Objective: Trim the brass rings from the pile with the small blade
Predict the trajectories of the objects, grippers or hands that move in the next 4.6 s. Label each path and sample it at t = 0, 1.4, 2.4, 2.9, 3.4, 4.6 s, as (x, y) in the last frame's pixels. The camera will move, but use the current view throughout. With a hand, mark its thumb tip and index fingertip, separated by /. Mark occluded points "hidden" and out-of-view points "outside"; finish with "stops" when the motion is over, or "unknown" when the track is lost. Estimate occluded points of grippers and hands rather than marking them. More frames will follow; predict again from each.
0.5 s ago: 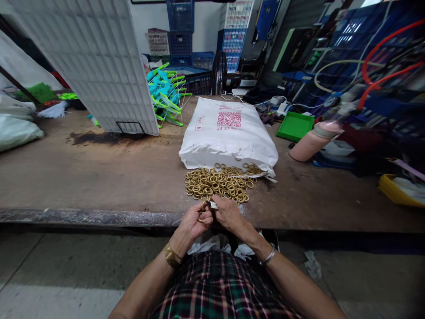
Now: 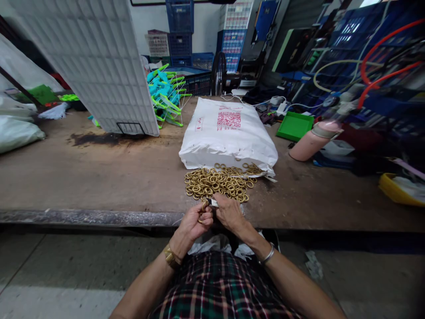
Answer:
small white-handled blade: (213, 203) (222, 195) (217, 197) (220, 194) (217, 194) (216, 188)
bunch of brass rings: (203, 211) hidden hidden hidden hidden (195, 217)
right hand: (219, 205)/(214, 203) (212, 195)/(212, 200) (211, 195)/(208, 199) (210, 194)/(208, 198) (208, 193)/(211, 201) (221, 192)/(215, 189)

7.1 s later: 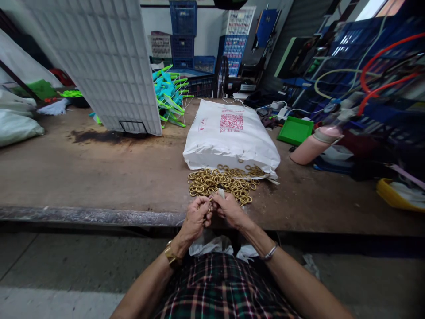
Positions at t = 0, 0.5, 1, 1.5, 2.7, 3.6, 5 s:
small white-handled blade: (221, 193) (219, 193) (214, 203) (213, 205) (223, 182) (226, 191) (221, 204)
brass ring: hidden hidden hidden hidden hidden (218, 197) (221, 206)
left hand: (211, 201)/(209, 203) (209, 200)/(208, 205) (208, 200)/(207, 204) (207, 204)/(205, 210) (208, 200)/(208, 204) (218, 195)/(218, 197) (223, 200)/(219, 205)
right hand: (211, 194)/(214, 202) (211, 194)/(214, 203) (218, 207)/(212, 208) (217, 209)/(211, 208) (223, 184)/(218, 180) (219, 190)/(221, 196) (223, 205)/(220, 204)

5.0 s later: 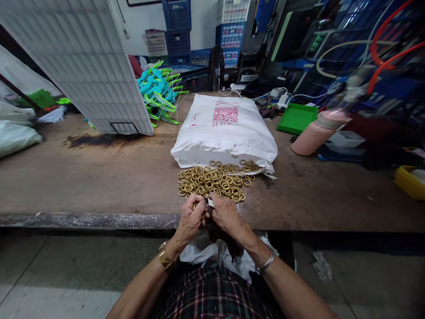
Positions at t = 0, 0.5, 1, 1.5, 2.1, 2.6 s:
small white-handled blade: (211, 203) (212, 190) (208, 197) (211, 197) stops
left hand: (207, 200)/(204, 205) (200, 204)/(198, 209) (193, 196)/(196, 203) (198, 201)/(197, 204) (200, 203)/(200, 206) (200, 203)/(201, 207)
right hand: (212, 205)/(210, 203) (214, 193)/(209, 193) (198, 197)/(198, 204) (202, 198)/(201, 202) (202, 197)/(206, 206) (204, 197)/(203, 203)

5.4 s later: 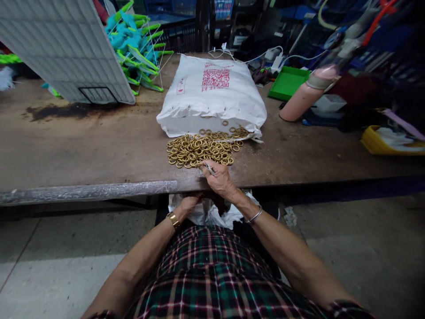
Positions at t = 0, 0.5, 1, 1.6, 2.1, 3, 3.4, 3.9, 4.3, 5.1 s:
small white-handled blade: (211, 169) (220, 174) (220, 178) (216, 181) (216, 174) (211, 183) (208, 185) (211, 176) (206, 169) (222, 168)
brass ring: (203, 167) (209, 170) (209, 175) (205, 184) (206, 180) (203, 181) (204, 185) (213, 192) (198, 187) hidden
right hand: (202, 168)/(199, 168) (212, 173)/(208, 175) (211, 178)/(209, 181) (206, 181)/(211, 191) (205, 175)/(208, 183) (209, 185)/(205, 187) (212, 190)/(204, 188) (218, 182)/(211, 178) (212, 172)/(208, 168) (212, 167)/(212, 172)

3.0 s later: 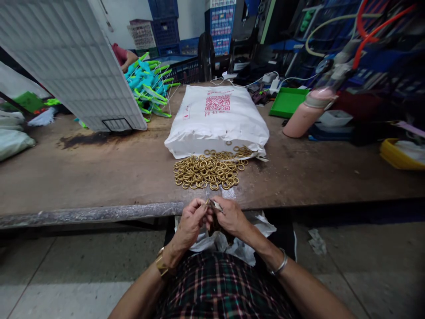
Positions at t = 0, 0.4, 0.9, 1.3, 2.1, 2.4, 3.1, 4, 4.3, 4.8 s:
small white-handled blade: (216, 206) (214, 207) (217, 197) (212, 190) (227, 190) (222, 192) (222, 191) (216, 195) (216, 188) (216, 187)
brass ring: (208, 204) (209, 208) (217, 217) (203, 211) hidden hidden hidden hidden (196, 220) (194, 218)
brass ring: hidden hidden hidden hidden (213, 192) (211, 196) (210, 199) (211, 206) hidden hidden
left hand: (207, 205)/(207, 209) (208, 208)/(209, 213) (214, 218)/(216, 226) (205, 207)/(206, 208) (209, 191)/(208, 190) (212, 194)/(211, 199) (207, 199)/(207, 204) (207, 207)/(210, 216) (202, 202)/(205, 208) (198, 200)/(198, 204)
right hand: (215, 207)/(211, 209) (218, 212)/(210, 211) (224, 204)/(217, 199) (218, 192)/(214, 188) (216, 189)/(217, 194) (212, 191)/(216, 199) (213, 191)/(214, 198) (221, 200)/(215, 196) (218, 190)/(219, 186) (218, 188)/(218, 186)

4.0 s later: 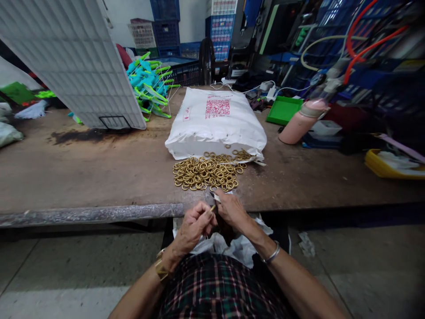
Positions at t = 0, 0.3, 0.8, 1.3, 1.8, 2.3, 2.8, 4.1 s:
brass ring: hidden hidden hidden (207, 197) (210, 203) (211, 203) (213, 207) hidden
left hand: (210, 208)/(211, 218) (204, 203)/(206, 209) (199, 202)/(199, 206) (207, 198)/(207, 204) (210, 203)/(210, 208) (210, 201)/(209, 207) (212, 207)/(211, 214) (204, 195)/(204, 198)
right hand: (220, 202)/(215, 198) (217, 192)/(219, 188) (218, 191)/(217, 188) (208, 195)/(209, 198) (211, 195)/(213, 202) (216, 202)/(212, 203) (218, 201)/(213, 197) (207, 194)/(208, 196)

